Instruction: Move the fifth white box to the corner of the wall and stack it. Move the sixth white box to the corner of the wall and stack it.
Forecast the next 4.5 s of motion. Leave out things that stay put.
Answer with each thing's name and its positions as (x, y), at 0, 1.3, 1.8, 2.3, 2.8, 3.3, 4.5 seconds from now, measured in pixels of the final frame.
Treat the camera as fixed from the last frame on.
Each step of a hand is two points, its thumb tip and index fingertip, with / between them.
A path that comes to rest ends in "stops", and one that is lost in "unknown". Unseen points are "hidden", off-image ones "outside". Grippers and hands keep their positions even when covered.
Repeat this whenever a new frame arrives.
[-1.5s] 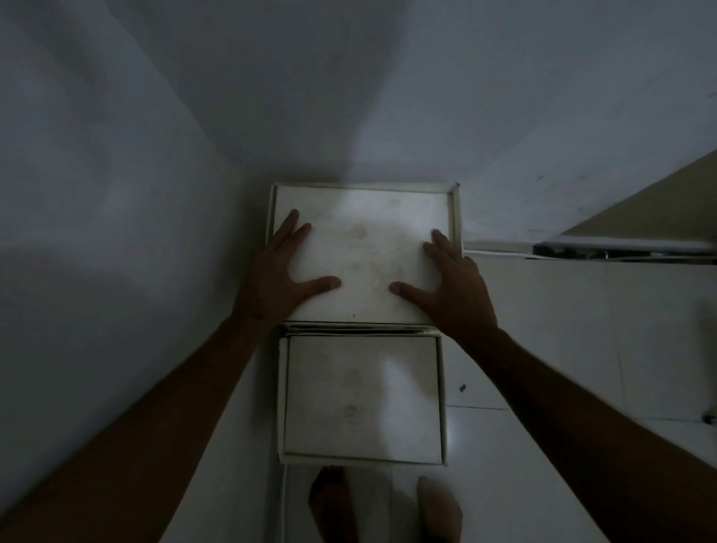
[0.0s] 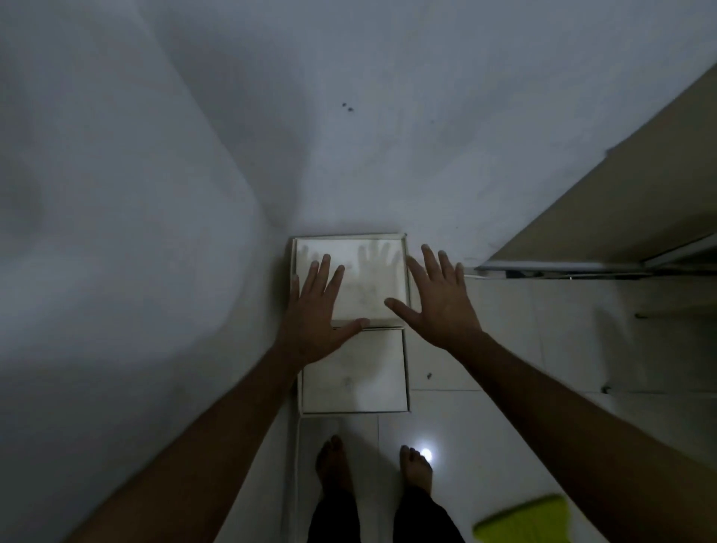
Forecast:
left hand: (368, 318)/(339, 263) outside unknown
right hand: (389, 297)/(412, 256) outside unknown

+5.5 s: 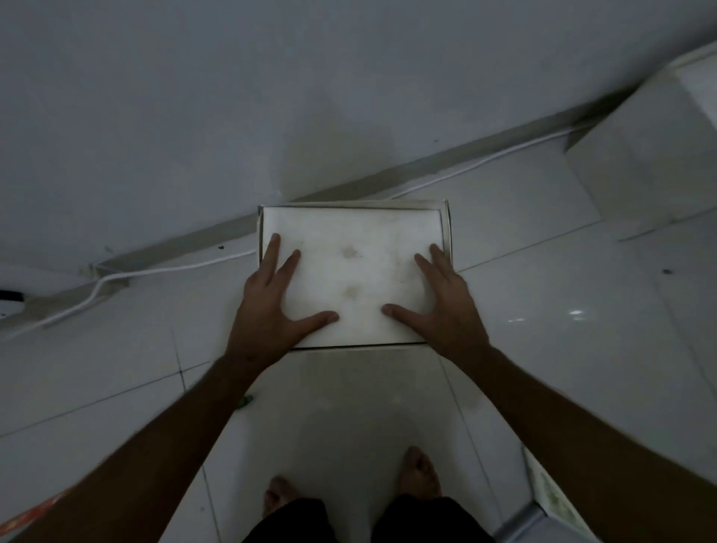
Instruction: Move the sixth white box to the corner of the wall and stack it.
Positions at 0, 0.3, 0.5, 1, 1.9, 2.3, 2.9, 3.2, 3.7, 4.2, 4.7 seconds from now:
white cardboard box: (354, 275) (478, 208) outside hidden outside outside outside outside outside outside outside
left hand: (336, 314)/(296, 250) (467, 254)/(394, 141) outside unknown
right hand: (385, 306)/(419, 254) (547, 256)/(590, 179) outside unknown

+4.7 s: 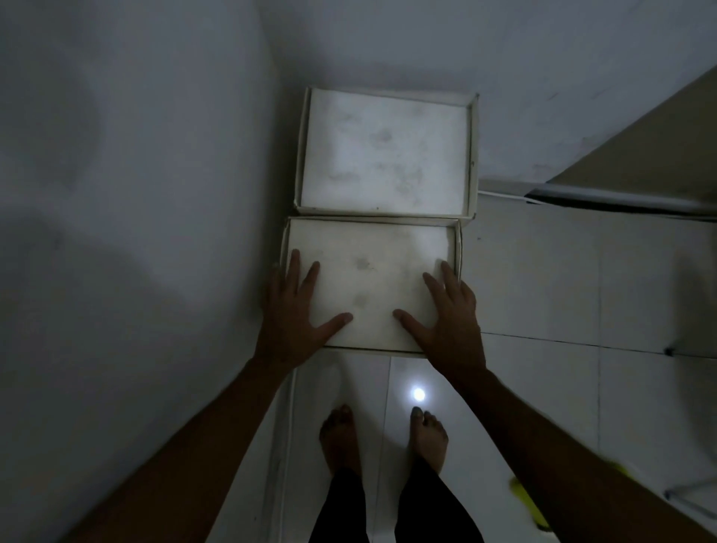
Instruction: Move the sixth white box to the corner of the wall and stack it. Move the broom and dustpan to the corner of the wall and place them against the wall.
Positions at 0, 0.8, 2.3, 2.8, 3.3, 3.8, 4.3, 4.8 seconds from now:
left hand: (350, 315)/(315, 261) (445, 360)/(380, 227) unknown
right hand: (396, 311)/(426, 273) (473, 333)/(523, 254) unknown

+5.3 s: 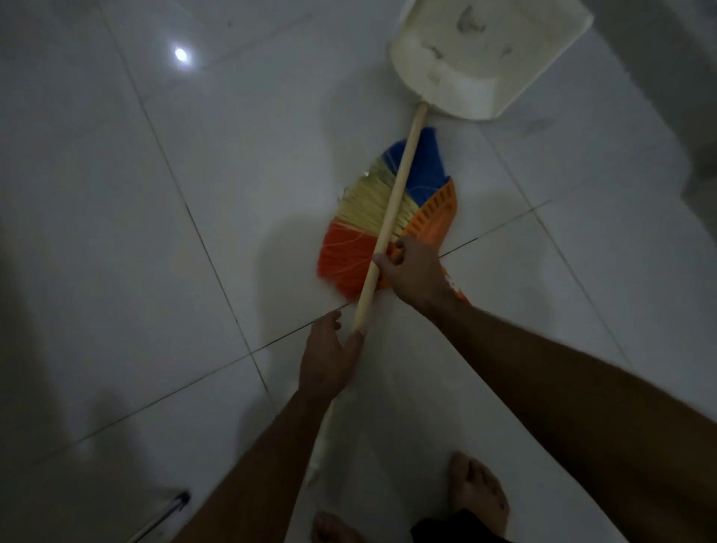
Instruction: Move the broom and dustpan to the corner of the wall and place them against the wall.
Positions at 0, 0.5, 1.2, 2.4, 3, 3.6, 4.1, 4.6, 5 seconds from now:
cream long-handled dustpan: (417, 123) (416, 123) outside hidden hidden hidden hidden hidden hidden
left hand: (364, 327)/(339, 312) (361, 328)/(356, 331) (329, 313)/(309, 330) unknown
right hand: (374, 253)/(392, 255) (365, 249)/(376, 254) (401, 125)/(411, 146) unknown

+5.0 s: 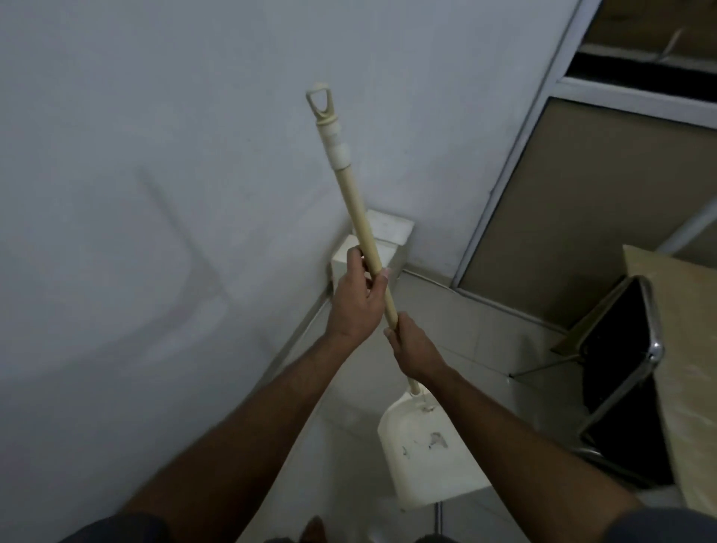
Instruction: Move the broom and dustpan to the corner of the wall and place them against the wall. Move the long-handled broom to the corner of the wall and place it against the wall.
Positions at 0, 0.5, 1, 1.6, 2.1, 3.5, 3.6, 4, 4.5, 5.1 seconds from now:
cream long-handled dustpan: (412, 381) (451, 313) (481, 244) (487, 207) (508, 199) (506, 216) (506, 216) (505, 216) (508, 209) (463, 287)
left hand: (388, 268)/(373, 259) (451, 211)/(442, 201) (485, 196)/(478, 191) (500, 203)/(503, 198) (524, 184)/(518, 190) (514, 208)/(513, 206) (514, 208)/(513, 204) (514, 211)/(513, 203) (518, 201)/(510, 192) (516, 185)/(514, 171)
right hand: (386, 329)/(393, 333) (438, 274)/(442, 279) (486, 229)/(486, 227) (504, 162)/(509, 162) (519, 167)/(521, 175) (512, 194)/(514, 199) (512, 193)/(514, 197) (512, 194)/(514, 194) (518, 199)/(524, 195) (527, 191)/(537, 186)

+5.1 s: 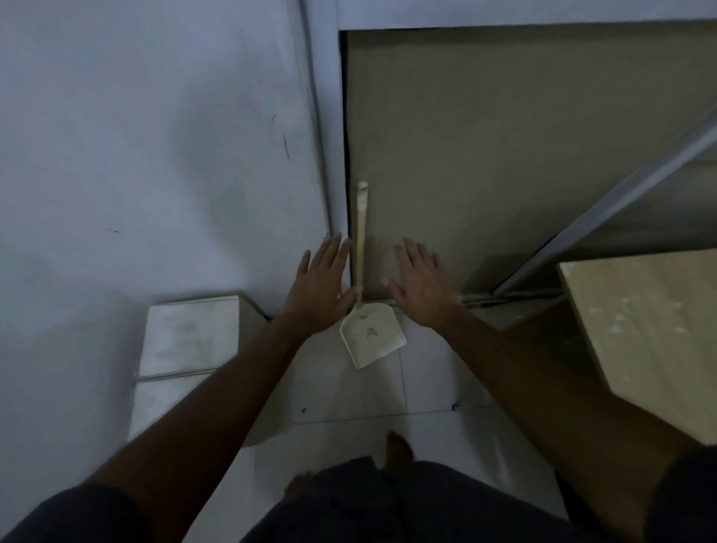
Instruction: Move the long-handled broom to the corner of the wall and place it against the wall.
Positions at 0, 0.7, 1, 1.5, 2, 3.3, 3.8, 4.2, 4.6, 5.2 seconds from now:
left hand: (361, 285)/(344, 239) (385, 470)/(400, 384) outside/(479, 539) outside outside outside outside outside outside outside
right hand: (388, 278)/(401, 246) (429, 453)/(473, 415) outside outside outside outside outside outside outside outside

